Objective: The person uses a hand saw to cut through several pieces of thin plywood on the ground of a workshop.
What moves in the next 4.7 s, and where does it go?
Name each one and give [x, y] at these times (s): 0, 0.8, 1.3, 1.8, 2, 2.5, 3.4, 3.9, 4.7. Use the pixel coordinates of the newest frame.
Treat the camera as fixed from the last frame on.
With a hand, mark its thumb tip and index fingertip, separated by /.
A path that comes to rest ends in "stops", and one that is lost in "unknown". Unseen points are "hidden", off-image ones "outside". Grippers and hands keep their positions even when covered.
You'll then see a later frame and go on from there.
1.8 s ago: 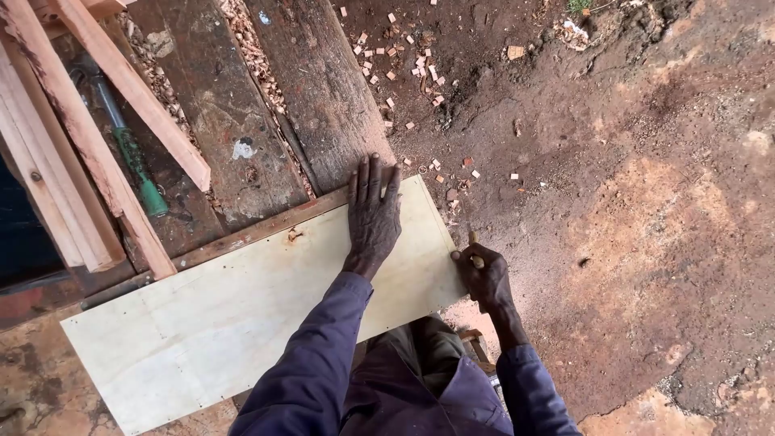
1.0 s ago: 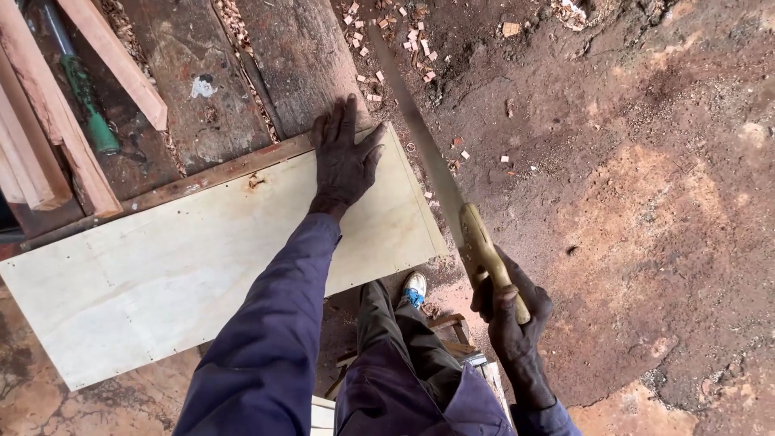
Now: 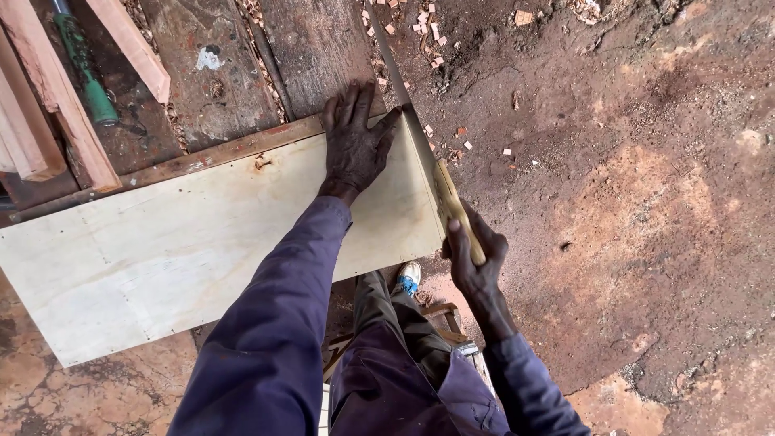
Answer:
hand saw with yellow wooden handle: [426, 151] [418, 127] [423, 138] [455, 230] [418, 134] [442, 201] [433, 180] [417, 136] [438, 194]
right hand: [454, 226]/[453, 202] [444, 192]/[440, 171] [449, 195]/[436, 200] [495, 318]/[495, 291] [444, 188]/[431, 185] [479, 278]/[478, 255] [468, 258]/[456, 244] [446, 202]/[439, 184] [471, 269]/[458, 257]

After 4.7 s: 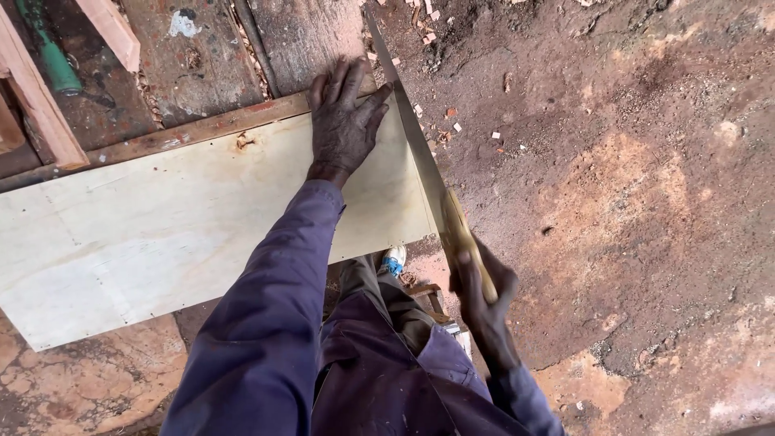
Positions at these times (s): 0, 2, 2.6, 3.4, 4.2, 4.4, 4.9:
hand saw with yellow wooden handle: [432, 179] [436, 206] [434, 150] [427, 150] [442, 220] [472, 305] [445, 237]
long pale plywood sheet with one small knot: [208, 219] [214, 213] [269, 163] [203, 216] [204, 227] stops
left hand: [387, 102]/[391, 85] [388, 95]/[395, 76] [385, 98]/[385, 84] [391, 215]/[407, 168] [385, 242]/[393, 169] [388, 240]/[394, 170] [389, 237]/[393, 170]
right hand: [463, 256]/[450, 242] [519, 299]/[481, 273] [446, 208]/[437, 185] [447, 215]/[441, 193] [462, 284]/[458, 254] [504, 389]/[499, 354] [470, 318]/[468, 288]

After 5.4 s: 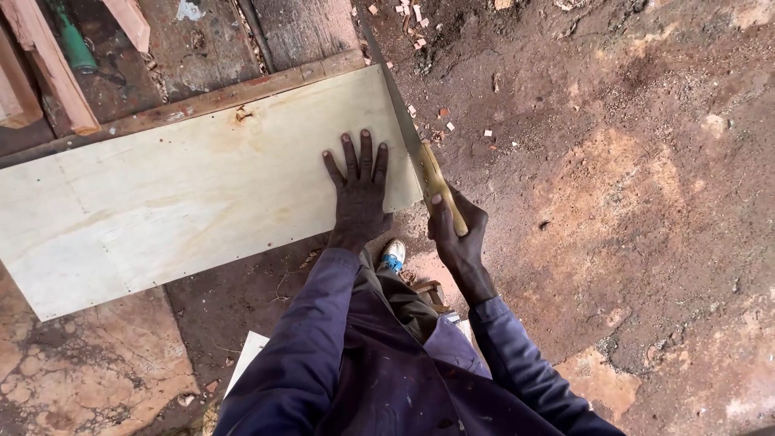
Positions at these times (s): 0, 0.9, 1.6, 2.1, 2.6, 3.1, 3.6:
hand saw with yellow wooden handle: [409, 131] [442, 231] [446, 244] [423, 172] [415, 148] [446, 244] [451, 255]
left hand: [377, 209]/[384, 139] [393, 211]/[384, 141] [375, 192]/[381, 140] [381, 214]/[382, 141] [381, 210]/[384, 141] [378, 208]/[383, 143] [399, 214]/[384, 143]
right hand: [436, 201]/[431, 181] [475, 314]/[478, 286] [476, 316]/[471, 291] [447, 241]/[443, 217] [439, 218]/[430, 201] [480, 322]/[475, 297] [488, 342]/[486, 322]

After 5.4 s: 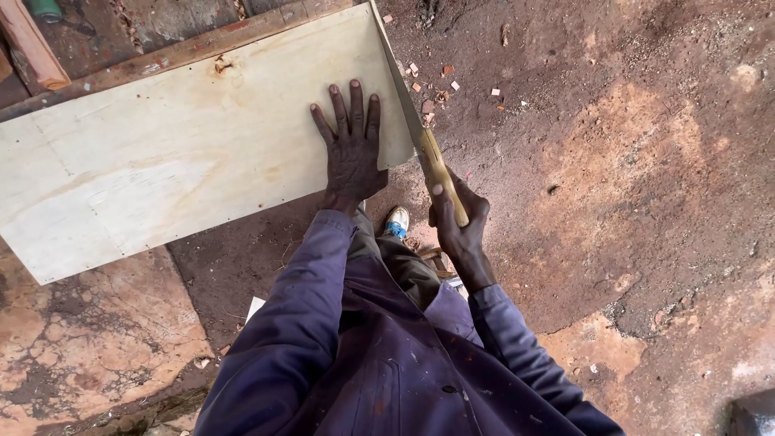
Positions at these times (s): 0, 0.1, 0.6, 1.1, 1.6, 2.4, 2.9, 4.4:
hand saw with yellow wooden handle: [412, 119] [426, 151] [418, 126] [450, 219] [434, 188] [451, 219] [423, 127] [469, 143]
long pale plywood sheet with one small knot: [200, 143] [203, 140] [203, 138] [204, 138] [201, 140] [209, 135] [214, 132] [131, 123]
left hand: [385, 165]/[378, 92] [386, 166]/[378, 93] [373, 168]/[378, 95] [367, 164]/[374, 96] [376, 169]/[375, 96] [379, 169]/[375, 96] [376, 170]/[374, 95] [332, 111]/[353, 85]
right hand: [442, 189]/[436, 167] [473, 236]/[464, 225] [446, 209]/[443, 187] [479, 307]/[476, 281] [469, 271]/[468, 247] [478, 308]/[476, 281] [449, 212]/[447, 183] [510, 257]/[490, 234]

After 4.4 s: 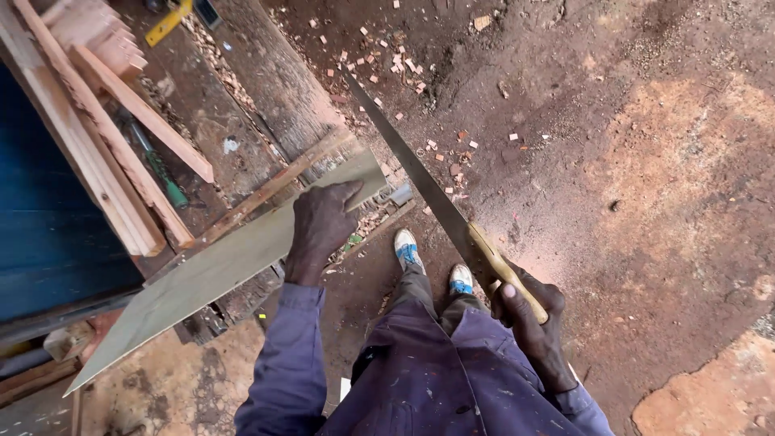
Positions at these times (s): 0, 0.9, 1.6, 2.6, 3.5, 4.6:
hand saw with yellow wooden handle: [442, 206] [383, 170] [309, 143] [291, 134] stops
long pale plywood sheet with one small knot: [230, 260] [236, 220] [185, 218] [346, 269] [324, 248] [214, 292]
left hand: [356, 211]/[366, 188] [297, 154]/[296, 137] [62, 268]/[10, 248] [336, 259]/[328, 237] [274, 316]/[277, 306] [300, 415]/[303, 419]
right hand: [503, 285]/[485, 270] [361, 210]/[381, 186] [329, 226]/[307, 192] [321, 170]/[351, 187] [261, 258]/[274, 273] [129, 349]/[137, 341]

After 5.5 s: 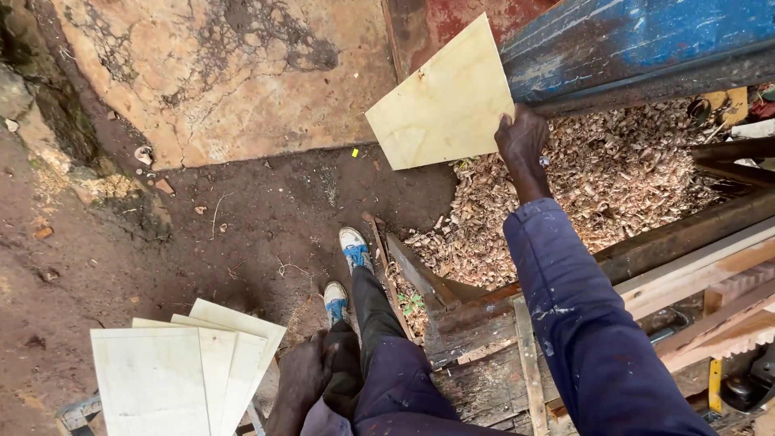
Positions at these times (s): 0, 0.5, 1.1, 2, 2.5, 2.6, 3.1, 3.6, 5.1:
long pale plywood sheet with one small knot: [442, 103] [449, 118] [512, 227] stops
pale plywood sheet with three round knots: [150, 388] [150, 388] [150, 388] [136, 430] outside [179, 391] outside outside outside
left hand: [337, 344]/[328, 332] [337, 320]/[328, 310] [320, 366]/[325, 370] [154, 382]/[109, 390] outside/[109, 429] [110, 418]/[119, 414] [415, 404]/[412, 391] outside outside
right hand: [505, 117]/[512, 120] [505, 133]/[515, 118] [334, 300]/[332, 296] [369, 419]/[375, 411] outside outside outside outside outside

